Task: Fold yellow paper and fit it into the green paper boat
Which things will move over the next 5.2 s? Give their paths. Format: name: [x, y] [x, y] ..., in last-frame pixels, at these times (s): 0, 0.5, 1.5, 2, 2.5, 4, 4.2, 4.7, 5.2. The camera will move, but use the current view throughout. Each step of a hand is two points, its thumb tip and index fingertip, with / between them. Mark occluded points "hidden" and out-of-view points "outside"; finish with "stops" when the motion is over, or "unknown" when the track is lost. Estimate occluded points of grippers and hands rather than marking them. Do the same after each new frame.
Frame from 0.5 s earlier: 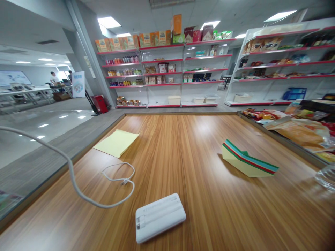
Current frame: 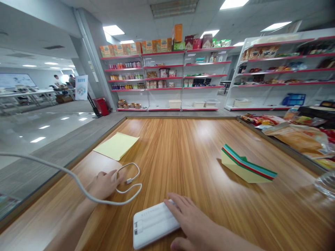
white power bank: [156, 223] [160, 202] [182, 183] [172, 200] [169, 199] [165, 211] [164, 208] [160, 214] [160, 206]
long white cable with yellow tag: hidden hidden [134, 177] [124, 186] [109, 209] [105, 224] [97, 223] [133, 225] [136, 220]
right hand: outside/[164, 201] [163, 217]/[161, 188] [182, 188]/[174, 179] [173, 217]/[163, 198] [175, 205]/[169, 183] [176, 206]/[165, 187] [175, 204]/[165, 185] [174, 217]/[161, 192] [174, 213]/[164, 190]

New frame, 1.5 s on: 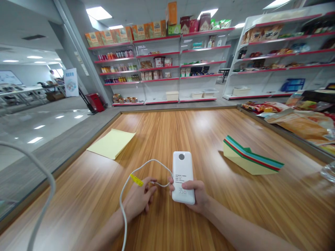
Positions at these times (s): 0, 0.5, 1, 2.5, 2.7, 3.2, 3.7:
white power bank: [183, 177] [174, 195] [171, 193] [167, 205] [165, 202] [162, 209] [162, 201]
long white cable with yellow tag: [131, 177] [118, 190] [98, 223] [97, 237] [86, 238] [130, 235] [133, 228]
left hand: [156, 186]/[157, 181] [150, 173]/[146, 168] [146, 189]/[149, 171] [147, 199]/[139, 215] [143, 197]/[135, 213] [133, 195]/[144, 192] [131, 193]/[142, 190]
right hand: [184, 188]/[175, 178] [175, 221]/[163, 200] [177, 205]/[169, 182] [178, 205]/[166, 186] [177, 203]/[165, 184] [176, 218]/[161, 192] [176, 213]/[164, 189]

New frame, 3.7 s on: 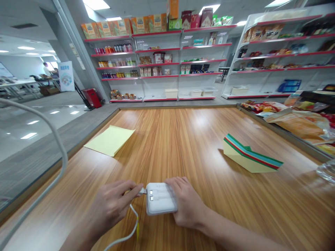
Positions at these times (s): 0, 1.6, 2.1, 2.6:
white power bank: [161, 198] hidden outside outside
long white cable with yellow tag: [135, 227] hidden outside outside
right hand: [177, 211]/[165, 187] outside outside outside

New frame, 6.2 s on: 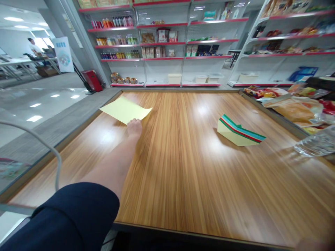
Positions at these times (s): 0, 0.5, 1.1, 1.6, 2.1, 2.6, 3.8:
yellow paper sheet: [126, 111] [150, 110] [181, 145] [178, 128] [178, 130] [177, 126] [181, 124]
left hand: [142, 123]/[139, 122] [150, 125]/[149, 127] [172, 135]/[179, 133] unknown

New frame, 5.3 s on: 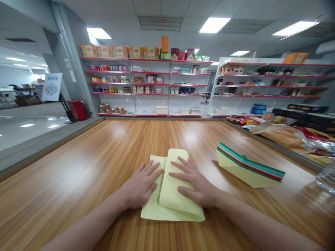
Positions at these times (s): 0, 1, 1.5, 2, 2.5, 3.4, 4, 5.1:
yellow paper sheet: [172, 188] [170, 187] [172, 177] [174, 189] [176, 188] [176, 185] [178, 179] [170, 171]
left hand: [155, 185]/[165, 171] [165, 173]/[168, 165] [162, 167]/[165, 164] [165, 171]/[168, 168] [165, 169]/[166, 167] [167, 169]/[170, 174] [172, 184]/[175, 174] [149, 159]/[152, 158]
right hand: [179, 190]/[169, 175] [177, 186]/[164, 174] [181, 169]/[186, 148] [181, 173]/[179, 157] [181, 172]/[177, 165] [183, 170]/[177, 164] [184, 168]/[182, 162] [189, 160]/[187, 158]

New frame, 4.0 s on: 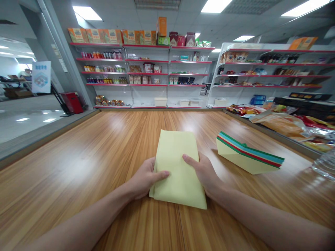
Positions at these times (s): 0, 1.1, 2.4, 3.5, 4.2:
yellow paper sheet: [178, 167] [169, 160] [168, 163] [167, 165] [166, 165]
left hand: [171, 173]/[175, 162] [148, 149]/[150, 147] [146, 149]/[146, 146] [144, 147]/[144, 149] [144, 147]/[143, 149]
right hand: [184, 156]/[181, 151] [189, 149]/[186, 147] stops

